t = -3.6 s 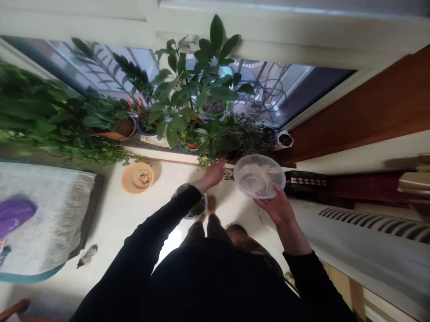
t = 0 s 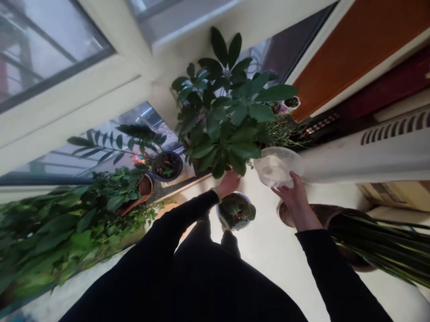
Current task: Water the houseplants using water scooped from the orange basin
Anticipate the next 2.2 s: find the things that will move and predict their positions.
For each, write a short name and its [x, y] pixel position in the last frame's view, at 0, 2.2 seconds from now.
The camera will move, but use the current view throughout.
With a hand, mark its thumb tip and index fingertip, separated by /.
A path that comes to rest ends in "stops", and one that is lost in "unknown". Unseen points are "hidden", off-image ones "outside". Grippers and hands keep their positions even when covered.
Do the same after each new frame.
clear plastic bowl: [278, 167] [201, 173]
left hand: [240, 176]/[245, 170] [188, 159]/[185, 160]
right hand: [286, 173]/[288, 174] [215, 161]/[211, 171]

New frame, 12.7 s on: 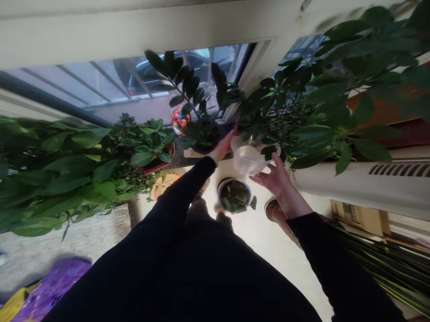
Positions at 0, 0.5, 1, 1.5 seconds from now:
clear plastic bowl: [250, 157] [256, 149] [256, 146] hidden
right hand: [270, 153]/[261, 158] [273, 134]/[261, 147] [259, 141]/[264, 144] unknown

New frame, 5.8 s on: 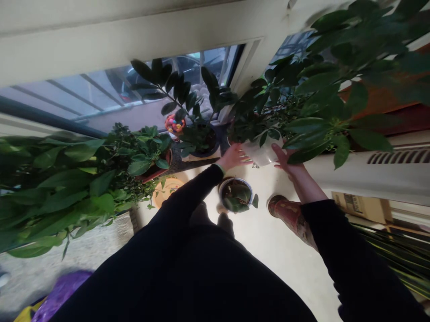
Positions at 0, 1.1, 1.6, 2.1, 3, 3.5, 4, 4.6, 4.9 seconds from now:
clear plastic bowl: [261, 151] [247, 186] [199, 208] [175, 197] [176, 198] [174, 204] [183, 209] [219, 186] [226, 177]
left hand: [242, 144]/[248, 144] [236, 190]/[236, 178] [193, 216]/[190, 212] [178, 218]/[177, 214] [173, 207]/[171, 206] [167, 211]/[167, 208] [171, 217]/[171, 211] [199, 197]/[199, 185] [207, 189]/[207, 177]
right hand: [268, 145]/[276, 139] [258, 192]/[255, 190] [207, 205]/[212, 200] [179, 206]/[183, 194] [180, 201]/[185, 195] [181, 208]/[182, 200] [193, 215]/[195, 203] [231, 197]/[230, 189] [238, 187]/[237, 181]

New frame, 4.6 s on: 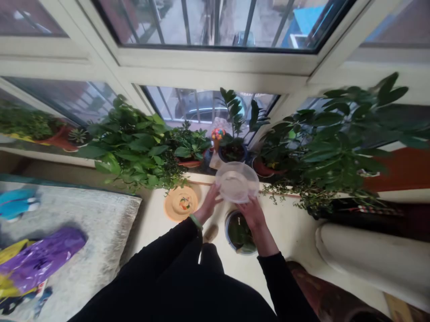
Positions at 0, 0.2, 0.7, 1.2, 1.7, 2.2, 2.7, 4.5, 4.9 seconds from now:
clear plastic bowl: [237, 182] [246, 176] [249, 168] [251, 166] [251, 165] [251, 163] [250, 162] [220, 160] [221, 158]
left hand: [219, 182]/[220, 178] [229, 175]/[229, 174] [233, 164]/[234, 169] [236, 165]/[238, 170] [235, 165]/[241, 170] [234, 161]/[241, 168] [234, 159]/[241, 168] unknown
right hand: [245, 194]/[246, 191] [255, 187]/[254, 186] [256, 175]/[257, 177] [261, 170]/[261, 173] [260, 167]/[261, 170] [258, 162]/[258, 165] unknown

